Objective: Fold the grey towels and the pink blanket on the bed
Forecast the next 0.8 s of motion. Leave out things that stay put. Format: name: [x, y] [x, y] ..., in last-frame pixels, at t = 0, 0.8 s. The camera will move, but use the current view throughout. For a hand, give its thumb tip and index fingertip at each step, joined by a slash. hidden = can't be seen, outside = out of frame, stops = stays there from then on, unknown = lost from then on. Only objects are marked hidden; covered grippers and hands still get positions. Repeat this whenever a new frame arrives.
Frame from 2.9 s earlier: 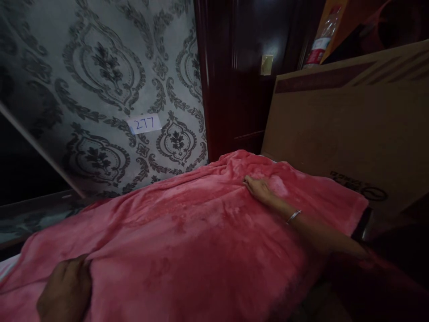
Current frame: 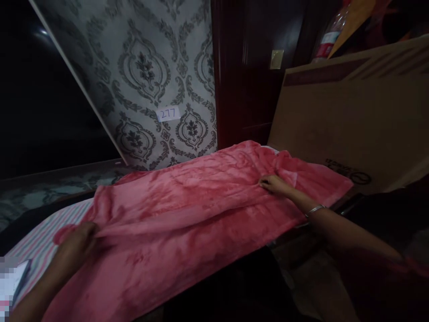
left hand: [96, 236]/[94, 237] [74, 244]/[84, 238]
right hand: [260, 181]/[259, 185] [269, 186]/[266, 189]

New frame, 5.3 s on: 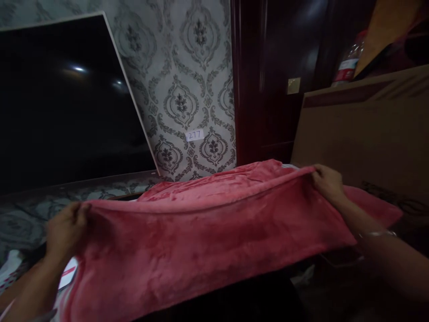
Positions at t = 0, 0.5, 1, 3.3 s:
pink fleece blanket: [204, 233] [209, 216] [212, 204] [227, 219]

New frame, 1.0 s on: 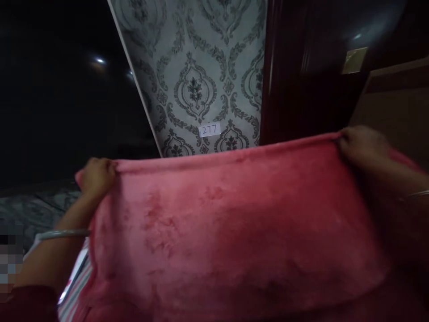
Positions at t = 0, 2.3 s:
pink fleece blanket: [231, 228] [247, 240]
left hand: [113, 164]/[112, 165] [111, 251]/[104, 255]

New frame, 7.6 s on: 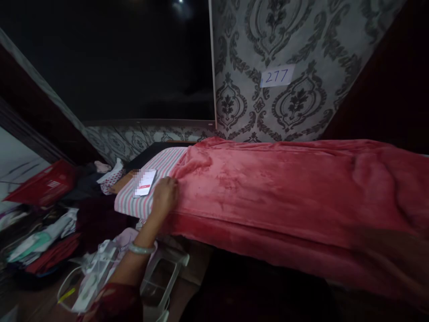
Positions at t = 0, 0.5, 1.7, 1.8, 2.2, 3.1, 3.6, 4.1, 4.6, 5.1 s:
pink fleece blanket: [298, 201] [284, 188] [231, 165] [232, 164] [231, 166] [261, 180] [259, 183] [245, 179] [247, 175] [251, 175]
left hand: [179, 187]/[180, 187] [203, 199]/[205, 194] [186, 198]/[184, 186] [186, 199]/[185, 187] [186, 200]/[185, 186] [184, 193]/[181, 185] [183, 192]/[180, 185] [184, 194]/[180, 186] [198, 152]/[197, 148] [190, 148]/[190, 149]

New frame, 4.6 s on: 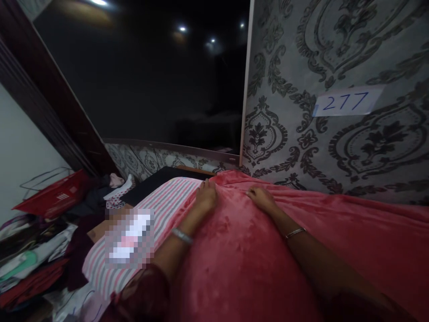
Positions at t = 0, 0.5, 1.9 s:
pink fleece blanket: [292, 250] [299, 250] [332, 314]
left hand: [214, 194]/[213, 187] [204, 184]/[204, 184] [187, 225]/[185, 217]

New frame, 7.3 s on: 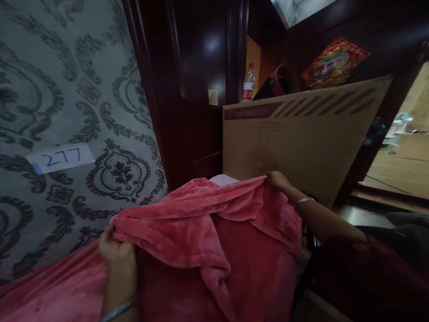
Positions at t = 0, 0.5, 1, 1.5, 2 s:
pink fleece blanket: [178, 255] [172, 260] [168, 273] [156, 280] [156, 278]
right hand: [269, 180]/[264, 180] [258, 166]/[260, 171] [240, 179]/[240, 182] [220, 205]/[215, 195] [227, 213]/[213, 197]

